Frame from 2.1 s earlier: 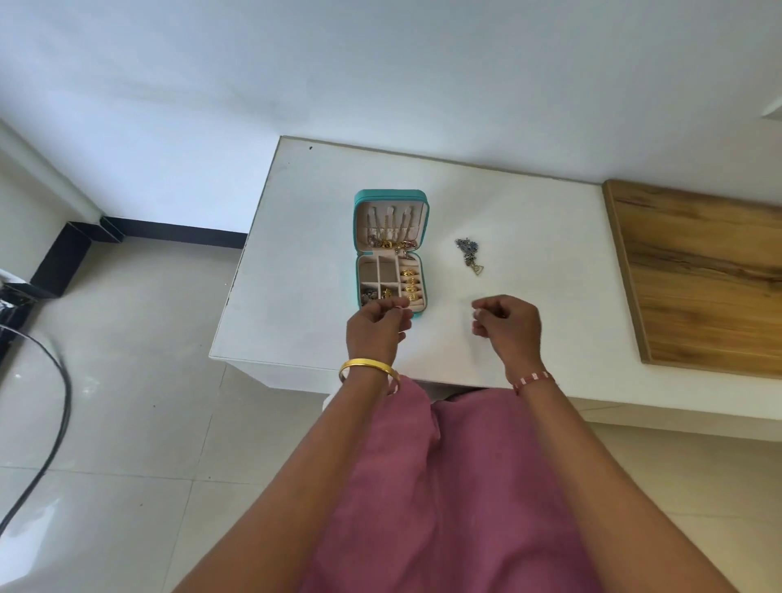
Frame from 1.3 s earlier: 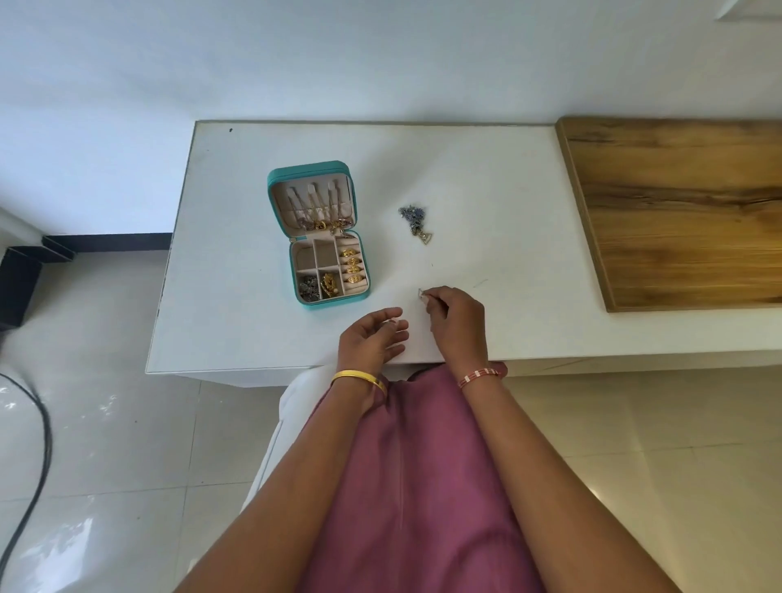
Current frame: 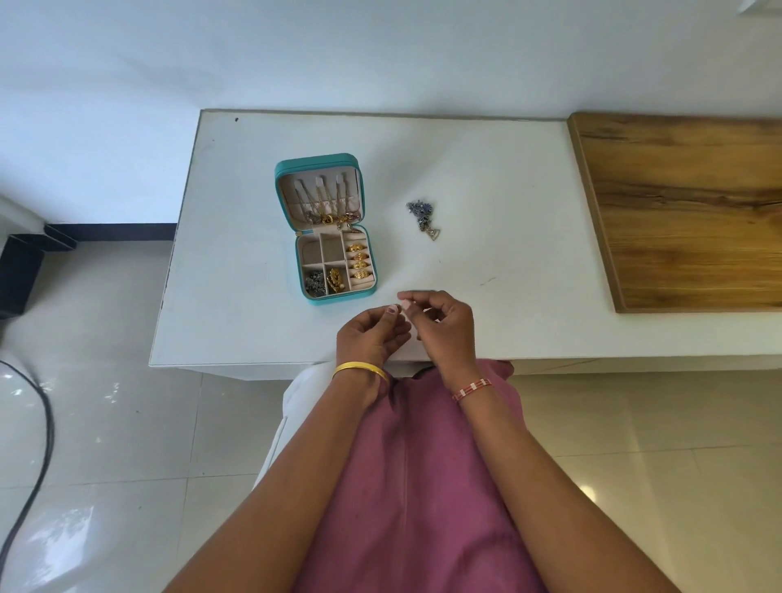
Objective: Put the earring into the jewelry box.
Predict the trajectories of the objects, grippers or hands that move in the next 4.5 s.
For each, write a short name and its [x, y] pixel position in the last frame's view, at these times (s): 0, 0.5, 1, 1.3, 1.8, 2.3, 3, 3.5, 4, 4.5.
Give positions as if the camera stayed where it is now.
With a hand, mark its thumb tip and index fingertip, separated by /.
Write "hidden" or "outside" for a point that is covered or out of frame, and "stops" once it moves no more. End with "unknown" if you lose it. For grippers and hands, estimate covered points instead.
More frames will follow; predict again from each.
small gold earring: [397, 309] [413, 264] [395, 268] [330, 267] [326, 260] [323, 253] hidden hidden hidden hidden
small gold earring: [433, 232] [427, 234] [421, 245] [358, 234] [325, 233] hidden hidden hidden hidden hidden
silver dangling earring: [423, 219] [423, 219] [423, 219] [423, 219] [423, 219] [423, 219] [423, 219] [424, 218] [425, 240] [424, 268]
left hand: [396, 311]/[401, 311] [411, 265]/[413, 260] [396, 270]/[397, 260] [336, 271]/[332, 261] [296, 258]/[292, 246] [326, 259]/[314, 244] [296, 262]/[301, 248] [373, 236]/[389, 222] [386, 271]/[401, 259] [396, 294]/[411, 285]
right hand: [407, 302]/[399, 293] [431, 231]/[435, 226] [430, 251]/[423, 256] [370, 240]/[362, 232] [330, 226]/[331, 229] [326, 244]/[327, 238] [337, 239]/[329, 234] [435, 222]/[431, 221] [428, 256]/[432, 256] [444, 281]/[438, 279]

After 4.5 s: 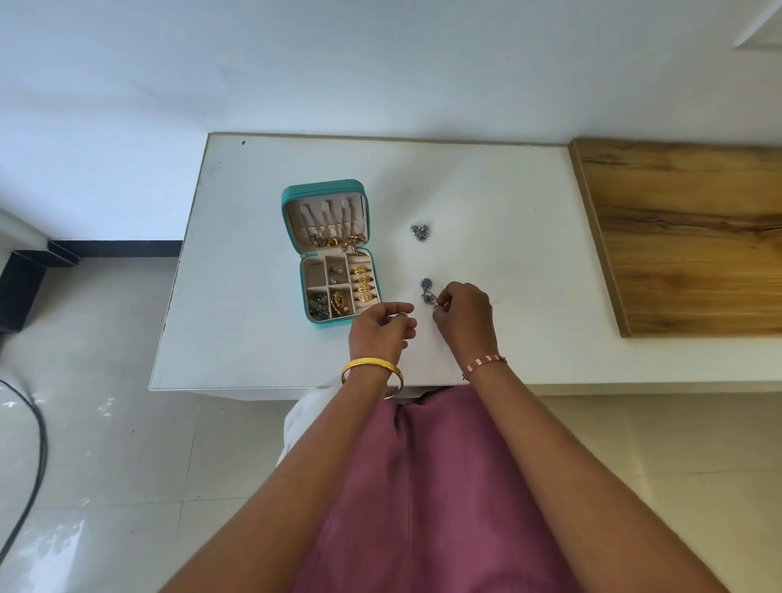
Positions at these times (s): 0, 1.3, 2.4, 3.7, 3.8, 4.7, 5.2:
silver dangling earring: [428, 291] [424, 332] [404, 308] [402, 262] [398, 263] [372, 297] [374, 368]
silver dangling earring: [420, 232] [420, 232] [420, 232] [421, 232] [421, 234] [398, 258] [408, 302]
left hand: [400, 318]/[415, 309] [404, 345]/[414, 332] [388, 296]/[388, 290] [392, 253]/[396, 250] [388, 255]/[394, 249] [364, 281]/[387, 255] [395, 291]/[410, 291]
right hand: [447, 305]/[441, 302] [452, 333]/[439, 332] [418, 311]/[409, 295] [426, 236]/[425, 223] [425, 238]/[422, 225] [411, 249]/[403, 261] [433, 272]/[424, 309]

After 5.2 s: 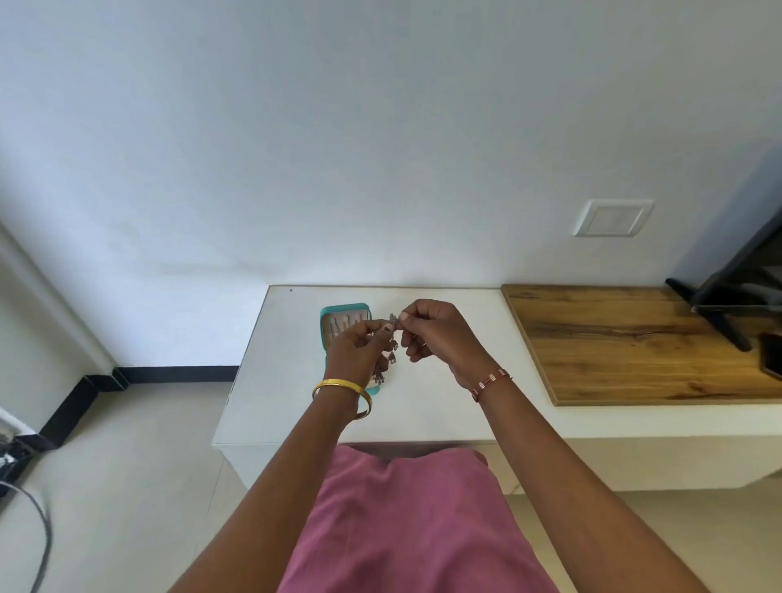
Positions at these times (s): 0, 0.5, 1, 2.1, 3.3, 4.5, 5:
teal jewelry box: [346, 333] [346, 333] [346, 333] [346, 333] [346, 333] [398, 354] [398, 350]
silver dangling earring: [378, 368] [351, 362] [326, 357] [313, 370] hidden hidden hidden
silver dangling earring: [392, 333] [382, 330] [363, 322] [335, 353] hidden hidden hidden
left hand: [387, 325]/[393, 325] [378, 323]/[382, 325] [324, 323]/[332, 321] [309, 361]/[306, 352] [319, 386]/[324, 378] [373, 395]/[371, 383] [373, 396]/[371, 385]
right hand: [402, 317]/[398, 328] [387, 318]/[383, 314] [375, 310]/[368, 308] [342, 347]/[334, 345] [355, 346]/[348, 344] [421, 389]/[422, 389] [424, 318]/[418, 330]

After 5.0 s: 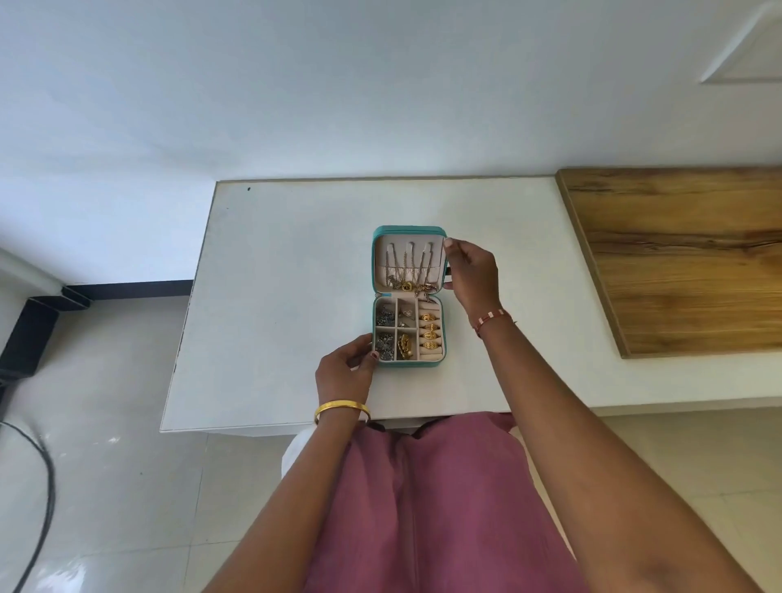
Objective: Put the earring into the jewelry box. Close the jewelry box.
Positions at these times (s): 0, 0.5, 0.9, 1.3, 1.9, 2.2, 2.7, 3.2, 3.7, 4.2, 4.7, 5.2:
teal jewelry box: [409, 297] [410, 296] [411, 305] [408, 323] [408, 326] stops
left hand: [375, 356]/[371, 337] [376, 355]/[372, 336] [377, 356]/[373, 338] [376, 355]/[371, 340] [380, 340]/[376, 335] [369, 338]/[375, 339] [358, 309]/[392, 289] [359, 303]/[369, 301] [351, 347]/[359, 346] [402, 375]/[402, 381] [401, 387]/[398, 383] [366, 386]/[375, 375]
right hand: [448, 241]/[437, 256] [446, 237]/[444, 260] [453, 262]/[446, 251] [446, 335]/[443, 298] [426, 329]/[438, 303] [414, 325]/[436, 287] [413, 325]/[435, 286] [412, 324]/[436, 286] [413, 325]/[437, 286] [411, 327]/[438, 289] [432, 380]/[426, 393] [392, 376]/[398, 388]

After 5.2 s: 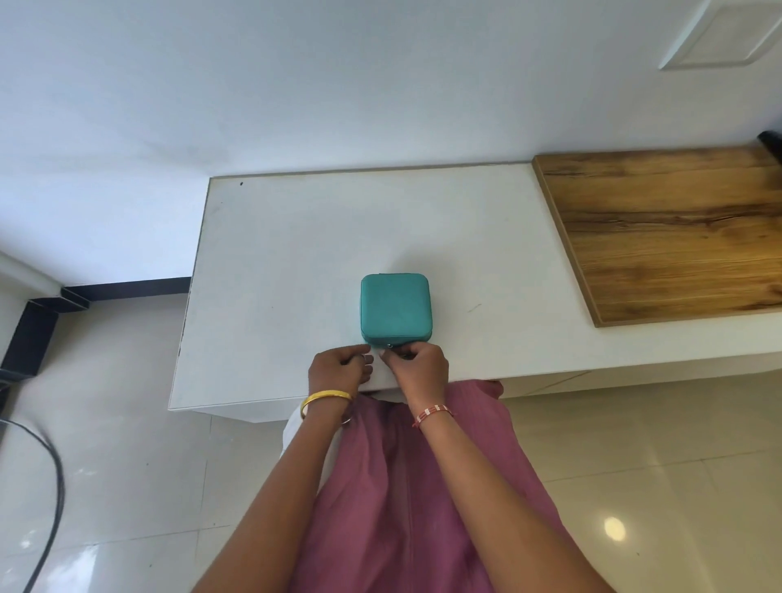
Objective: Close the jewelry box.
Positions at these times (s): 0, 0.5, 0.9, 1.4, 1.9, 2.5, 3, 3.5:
teal jewelry box: [396, 308] [396, 307] [398, 307] [396, 306] [393, 303] [369, 300] [283, 232] [262, 207]
left hand: [358, 361]/[367, 351] [382, 318]/[365, 309] [382, 319]/[364, 310] [376, 316]/[368, 313] [374, 316]/[365, 309] [344, 315]/[336, 289] [260, 245]/[251, 229] [237, 218]/[231, 203]
right hand: [381, 350]/[388, 361] [393, 353]/[392, 364] [446, 330]/[448, 334] [439, 264]/[429, 270] [418, 288]/[423, 282] [387, 303]/[402, 289] [296, 231]/[310, 224] [272, 204]/[287, 218]

